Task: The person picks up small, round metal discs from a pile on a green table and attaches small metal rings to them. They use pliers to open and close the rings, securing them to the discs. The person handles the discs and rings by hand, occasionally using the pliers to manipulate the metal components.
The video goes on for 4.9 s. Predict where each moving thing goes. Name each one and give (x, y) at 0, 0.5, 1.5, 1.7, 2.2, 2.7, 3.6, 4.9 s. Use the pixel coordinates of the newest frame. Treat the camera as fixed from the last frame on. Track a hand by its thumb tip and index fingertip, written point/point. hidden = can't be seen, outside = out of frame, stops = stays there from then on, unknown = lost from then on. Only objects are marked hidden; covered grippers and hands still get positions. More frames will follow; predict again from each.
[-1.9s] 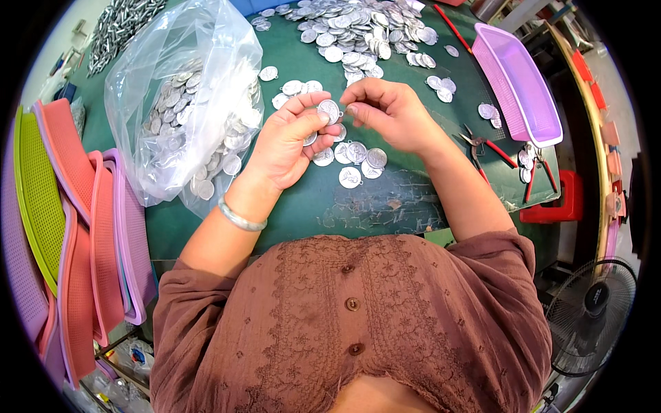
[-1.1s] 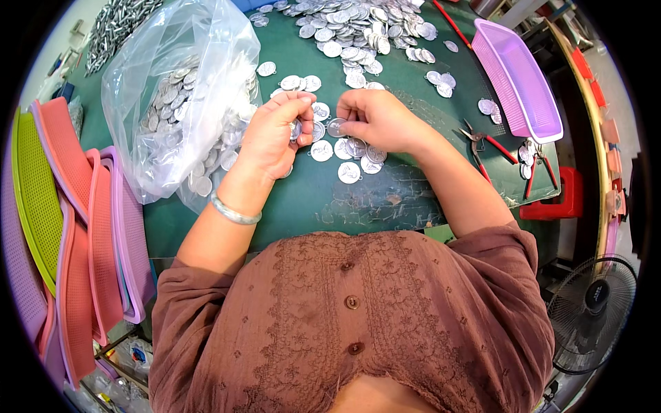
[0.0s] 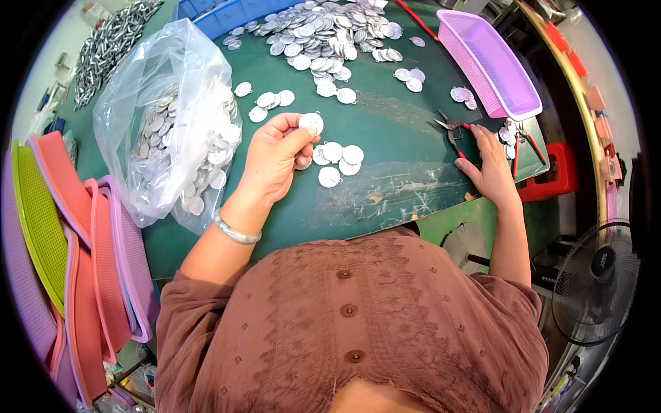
red-handled pliers: (459, 135) (408, 145) (359, 152) (362, 151) (353, 141) (350, 132) (352, 138) (450, 136)
stack of silver discs: hidden hidden hidden hidden (298, 164) (298, 163) hidden (285, 154)
left hand: (311, 128)/(311, 125) (315, 131)/(316, 134) (312, 129)/(315, 133) (310, 129)/(315, 133) (306, 127)/(311, 128) (303, 121)/(308, 125) (307, 127)/(311, 129) (276, 116)/(309, 111)
right hand: (463, 162)/(475, 126) (413, 158)/(409, 127) (366, 165)/(361, 149) (369, 164)/(362, 148) (368, 161)/(365, 159) (365, 154)/(356, 140) (365, 155)/(357, 144) (454, 159)/(462, 125)

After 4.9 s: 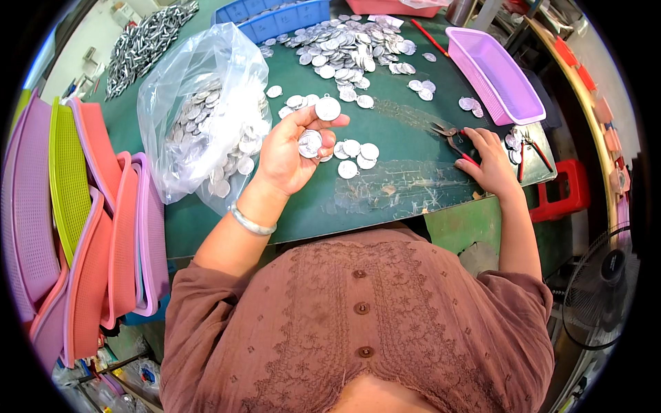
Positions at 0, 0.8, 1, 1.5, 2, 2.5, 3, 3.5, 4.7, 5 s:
red-handled pliers: (459, 141) (444, 123) stops
stack of silver discs: (310, 144) (316, 141) (312, 139) (315, 145) (306, 141) (312, 152) (315, 156) (315, 154) (308, 145) (300, 142)
silver disc pendant: (327, 108) (335, 109) (329, 107) (331, 115) (314, 125) hidden hidden hidden hidden hidden
silver disc pendant: (351, 148) (351, 148) (351, 148) (351, 148) (351, 148) (343, 133) (342, 129) (341, 128) (321, 121) (308, 131)
left hand: (305, 110)/(333, 108) (313, 107)/(340, 109) (309, 106)/(336, 108) (329, 123)/(329, 104) (310, 118)/(317, 113) (323, 126)/(330, 125) (329, 130)/(335, 131) (327, 129)/(333, 130) (312, 127)/(316, 126) (300, 123)/(304, 119)
right hand: (463, 162)/(469, 131) (363, 114)/(356, 109) (345, 107)/(340, 103) (339, 111)/(329, 102) (362, 152)/(354, 135) (353, 136)/(355, 131) (351, 127)/(349, 123) (349, 117)/(345, 121) (352, 135)/(343, 121) (347, 149)/(343, 132)

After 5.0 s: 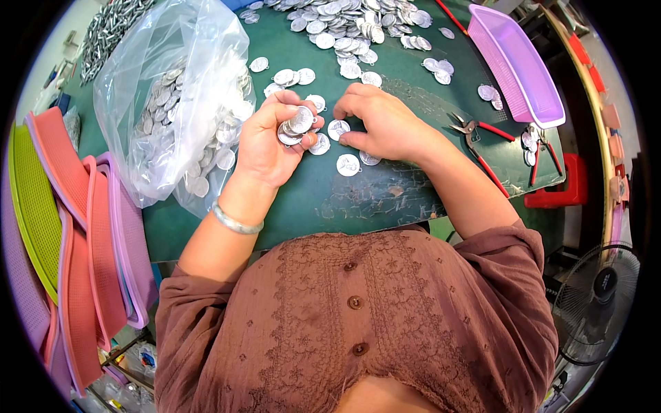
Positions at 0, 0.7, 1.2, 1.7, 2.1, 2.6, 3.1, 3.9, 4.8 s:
stack of silver discs: (291, 132) (302, 137) (309, 140) (312, 140) (307, 137) (301, 134) (309, 142) (314, 148) (314, 149)
silver disc pendant: (339, 129) (343, 119) (340, 104) (339, 105) (307, 25) hidden hidden hidden hidden
silver disc pendant: (377, 143) (377, 143) (377, 143) (377, 143) (377, 143) (377, 143) (373, 144) (348, 116) (348, 115)
left hand: (291, 108)/(296, 103) (328, 115)/(329, 117) (323, 110)/(326, 110) (323, 108)/(329, 113) (316, 109)/(323, 111) (310, 106)/(321, 105) (322, 115)/(331, 116) (332, 120)/(337, 123) (332, 120)/(338, 125)
right hand: (348, 136)/(343, 116) (354, 105)/(337, 76) (355, 99)/(347, 100) (352, 105)/(344, 102) (324, 30)/(322, 35) (375, 104)/(361, 88) (389, 151)/(384, 136) (369, 112)/(360, 113) (362, 105)/(352, 105)

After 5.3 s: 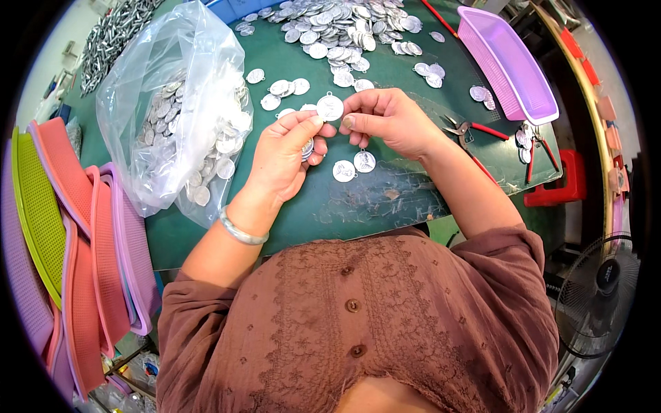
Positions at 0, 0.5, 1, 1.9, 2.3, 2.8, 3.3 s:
silver disc pendant: (329, 107) (330, 114) (322, 110) (341, 119) (339, 122) (315, 123) hidden
left hand: (316, 119)/(322, 119) (319, 120)/(325, 120) (309, 116)/(317, 120) (328, 126)/(332, 124) (326, 126)/(327, 109) (303, 117)/(316, 110) (317, 130)/(328, 119)
right hand: (348, 119)/(340, 116) (347, 123)/(341, 118) (352, 127)/(332, 102) (353, 113)/(345, 109) (358, 117)/(340, 100) (376, 164)/(360, 142) (377, 160)/(368, 140)

